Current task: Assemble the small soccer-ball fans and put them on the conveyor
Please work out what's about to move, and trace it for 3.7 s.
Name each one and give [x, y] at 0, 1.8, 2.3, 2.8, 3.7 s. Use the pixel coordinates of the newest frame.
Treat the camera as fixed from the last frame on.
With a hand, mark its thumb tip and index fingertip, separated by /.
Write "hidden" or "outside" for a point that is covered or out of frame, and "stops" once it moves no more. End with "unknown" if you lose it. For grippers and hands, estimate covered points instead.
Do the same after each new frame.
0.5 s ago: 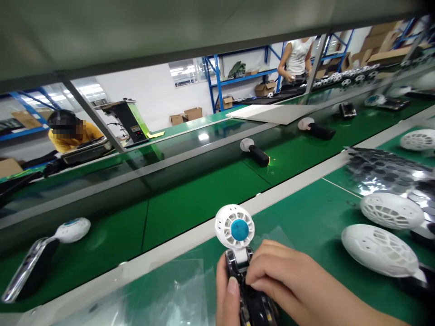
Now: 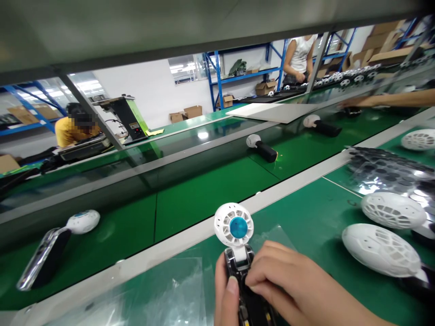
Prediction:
white ball fan with black handle: [241, 265] [335, 137] stops
white ball fan with black handle: hidden [273, 254] [251, 264] [264, 266] [273, 265]
left hand: [229, 269]/[233, 250] [259, 238]/[260, 231] [236, 238]/[250, 236] [241, 239]/[261, 243] [250, 244]/[261, 238]
right hand: [252, 279]/[250, 297] [321, 308]/[296, 271] unknown

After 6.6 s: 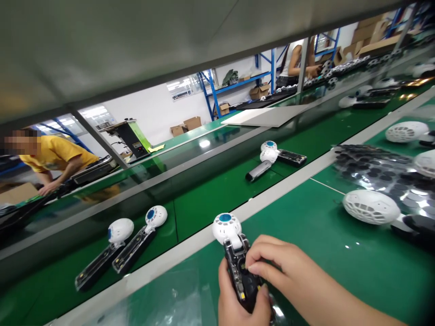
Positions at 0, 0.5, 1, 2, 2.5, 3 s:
white ball fan with black handle: [238, 261] [240, 256] [239, 259] [231, 240] [242, 172] [242, 172]
white ball fan with black handle: [141, 239] [141, 239] [141, 239] [141, 239] [194, 209] [231, 233]
right hand: [254, 263]/[251, 278] [252, 257]/[249, 274] [252, 264]/[242, 275] unknown

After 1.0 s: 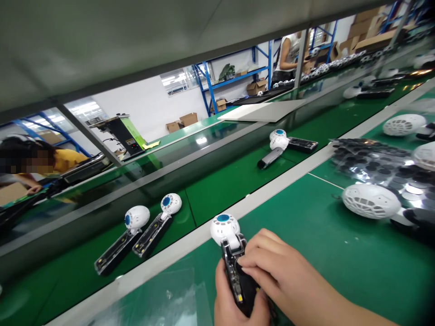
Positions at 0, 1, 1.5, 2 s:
white ball fan with black handle: [236, 262] [227, 241] [239, 166] [239, 166]
white ball fan with black handle: [158, 225] [158, 225] [189, 207] [227, 232]
left hand: [258, 282]/[228, 257] [231, 222]/[230, 221] [189, 203]/[188, 202] [221, 231]/[239, 242]

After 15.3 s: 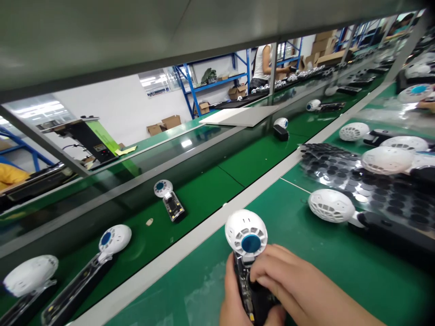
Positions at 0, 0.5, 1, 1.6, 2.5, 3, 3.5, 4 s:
white ball fan with black handle: [250, 267] [249, 267] [244, 265] [245, 267] [227, 267] [190, 175] stops
white ball fan with black handle: [88, 273] [88, 273] [88, 273] [88, 273] [88, 273] [166, 216] [195, 268] [212, 281]
right hand: [262, 276]/[252, 294] [263, 288]/[254, 301] [260, 282]/[244, 285] [272, 316]/[249, 300] unknown

